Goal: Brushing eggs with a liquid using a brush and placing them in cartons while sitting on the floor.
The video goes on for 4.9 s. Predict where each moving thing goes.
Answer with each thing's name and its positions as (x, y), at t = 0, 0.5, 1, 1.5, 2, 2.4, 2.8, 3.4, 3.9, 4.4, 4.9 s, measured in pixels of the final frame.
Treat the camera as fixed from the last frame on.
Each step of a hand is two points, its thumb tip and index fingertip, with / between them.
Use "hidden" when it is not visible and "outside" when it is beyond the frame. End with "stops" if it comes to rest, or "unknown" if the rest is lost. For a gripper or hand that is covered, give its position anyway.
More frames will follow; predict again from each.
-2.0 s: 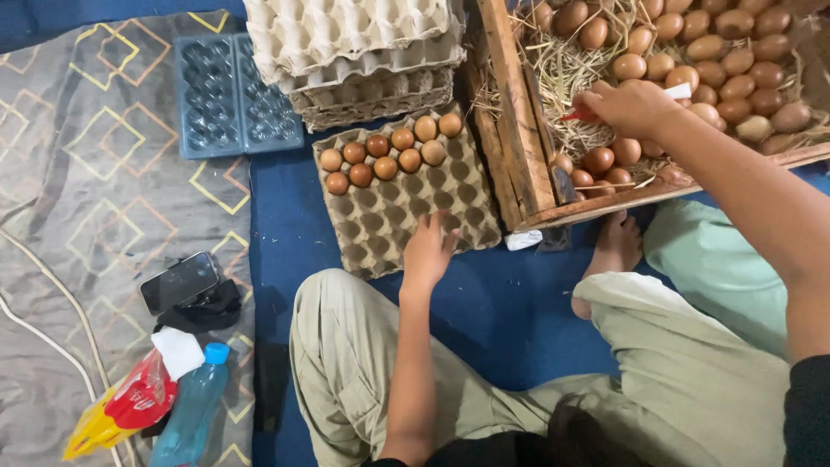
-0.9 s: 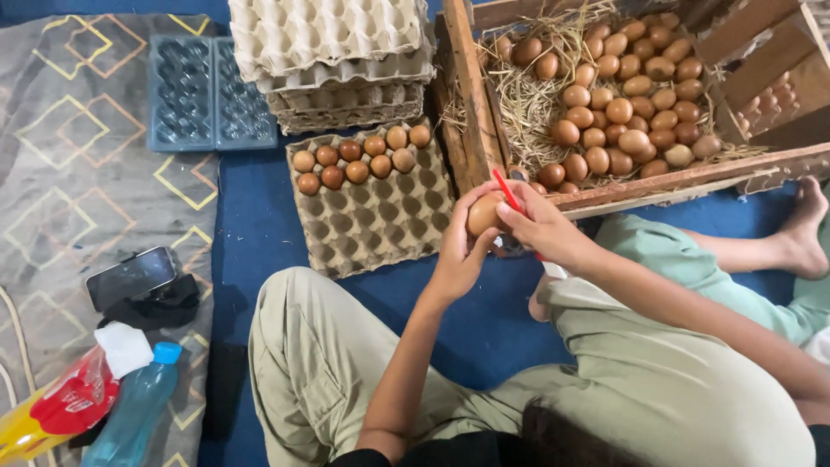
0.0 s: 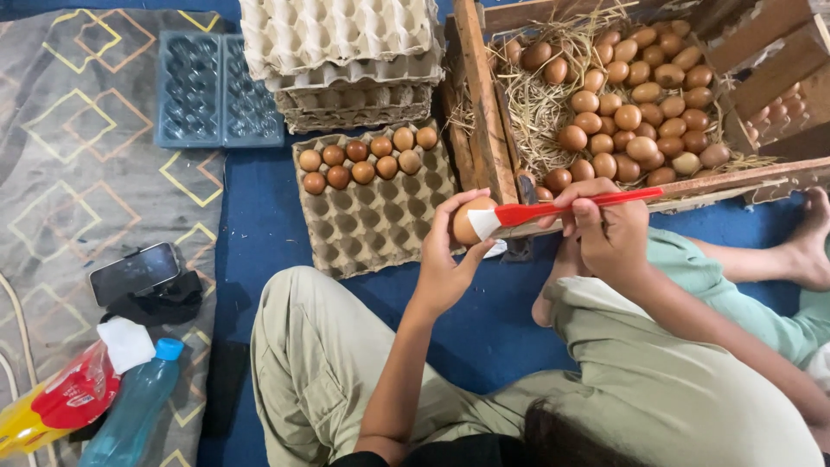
brown egg: (473, 222) (467, 224) (469, 229) (468, 228) (462, 220) (465, 219) (469, 233) stops
left hand: (498, 235)/(478, 190) (469, 241)/(462, 200) (443, 227)/(462, 205) (462, 236)/(464, 205) (455, 220)/(461, 197) (463, 231)/(459, 188) (466, 238)/(475, 204) (477, 242)/(475, 211) (463, 241)/(464, 207) (461, 247)/(463, 207) (452, 235)/(464, 206)
right hand: (572, 199)/(552, 202) (584, 197)/(561, 203) (573, 202)/(550, 209) (576, 208)/(552, 215) (575, 211)/(551, 215) (578, 211)/(554, 214) (583, 207)/(556, 212) (579, 214)/(555, 217) (576, 213)/(550, 217) (574, 201)/(548, 205) (581, 204)/(553, 207)

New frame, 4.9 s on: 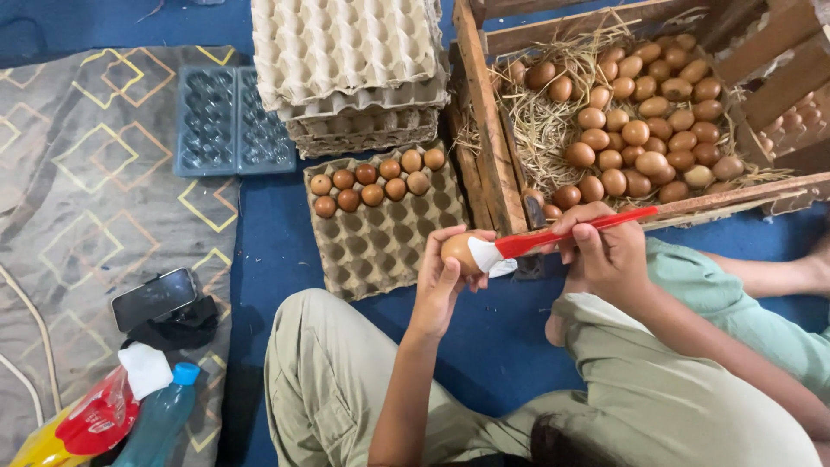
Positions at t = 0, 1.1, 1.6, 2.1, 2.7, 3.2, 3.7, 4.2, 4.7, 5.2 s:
left hand: (450, 257)/(463, 227) (474, 269)/(462, 234) (447, 255)/(467, 228) (445, 251)/(467, 226) (458, 263)/(472, 232) (451, 260)/(459, 233) (443, 250)/(462, 214) (462, 267)/(468, 226) (460, 265)/(460, 235) (451, 267)/(466, 228)

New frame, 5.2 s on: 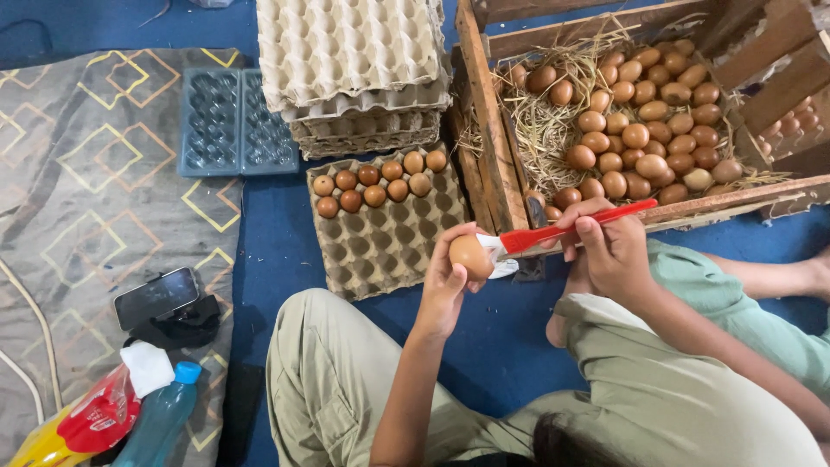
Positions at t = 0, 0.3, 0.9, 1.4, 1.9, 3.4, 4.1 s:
left hand: (456, 265)/(470, 227) (458, 264)/(469, 233) (471, 264)/(480, 231) (476, 266)/(480, 233) (472, 260)/(475, 233) (469, 261)/(467, 227) (465, 263)/(472, 227)

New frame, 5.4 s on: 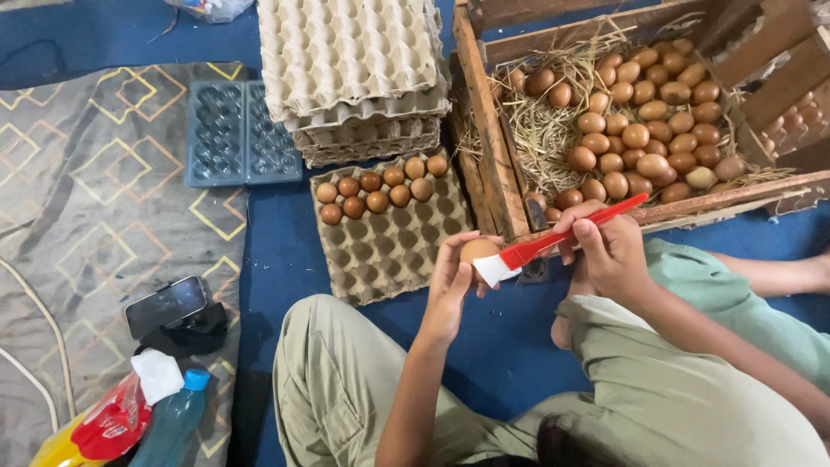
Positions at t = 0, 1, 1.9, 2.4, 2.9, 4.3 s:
left hand: (462, 260)/(478, 232) (488, 278)/(484, 246) (464, 268)/(477, 232) (477, 270)/(482, 236) stops

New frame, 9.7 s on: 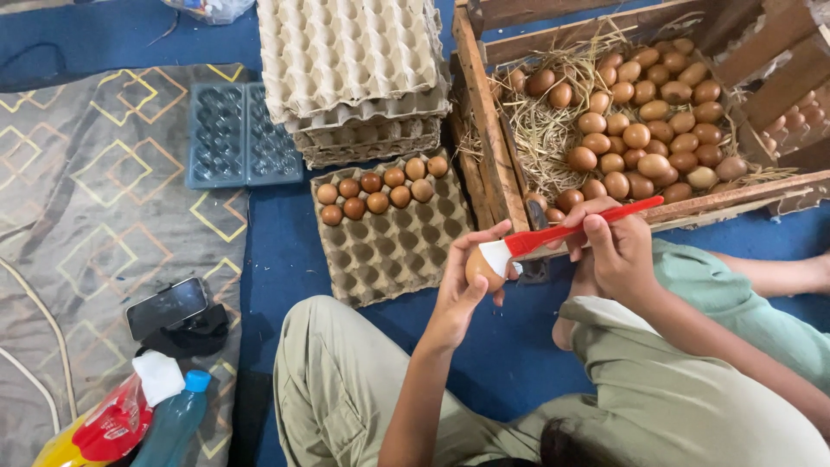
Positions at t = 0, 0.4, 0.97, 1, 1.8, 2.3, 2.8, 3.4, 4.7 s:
red brush with white bristles: (571, 228) (568, 230) (568, 230) (568, 230) (569, 230) (571, 230) (575, 229) (587, 234) (579, 235)

